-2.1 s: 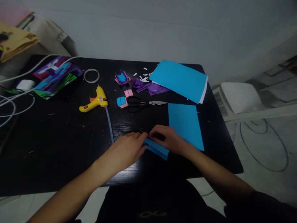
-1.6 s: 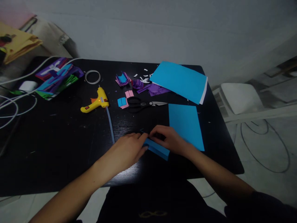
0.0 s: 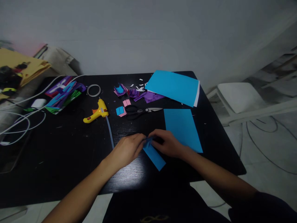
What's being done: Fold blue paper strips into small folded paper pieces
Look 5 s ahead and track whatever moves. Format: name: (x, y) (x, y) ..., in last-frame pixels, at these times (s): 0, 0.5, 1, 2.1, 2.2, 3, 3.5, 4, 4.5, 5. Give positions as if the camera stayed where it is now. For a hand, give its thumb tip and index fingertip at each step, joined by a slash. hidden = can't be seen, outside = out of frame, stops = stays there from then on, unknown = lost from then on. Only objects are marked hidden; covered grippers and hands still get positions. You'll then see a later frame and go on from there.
folded blue paper strip: (153, 153) (152, 154) (149, 157) (147, 158) (149, 156) (143, 155) (141, 143) (142, 140) (143, 145) (145, 148)
right hand: (150, 141)/(148, 140) (148, 138)/(147, 136) (148, 143)/(150, 138) (152, 149)/(147, 145) (151, 147)/(148, 144) (148, 140)/(150, 141) (149, 136)/(150, 138) (149, 136)/(150, 136) stops

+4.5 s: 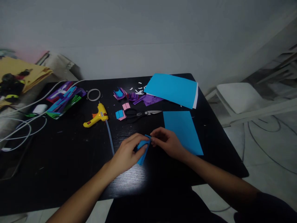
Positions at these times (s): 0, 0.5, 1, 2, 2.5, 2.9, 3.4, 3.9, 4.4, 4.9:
folded blue paper strip: (143, 149) (145, 152) (147, 154) (145, 154) (145, 157) (144, 157) (143, 156) (142, 156) (142, 157) (145, 155)
left hand: (146, 145)/(151, 141) (146, 145)/(150, 142) (146, 146)/(150, 144) (146, 145)/(148, 145) (146, 147)/(150, 147) (146, 145)/(149, 145) (145, 145)/(147, 144) (145, 145)/(145, 143) (146, 145)/(145, 142) (145, 143)/(146, 140)
right hand: (150, 139)/(151, 136) (150, 138)/(151, 137) (149, 140)/(150, 139) (149, 144)/(149, 140) (148, 142)/(149, 143) (148, 142)/(149, 141) (151, 146)/(148, 141) (151, 148)/(146, 148) (151, 149)/(148, 147) (151, 146)/(149, 144)

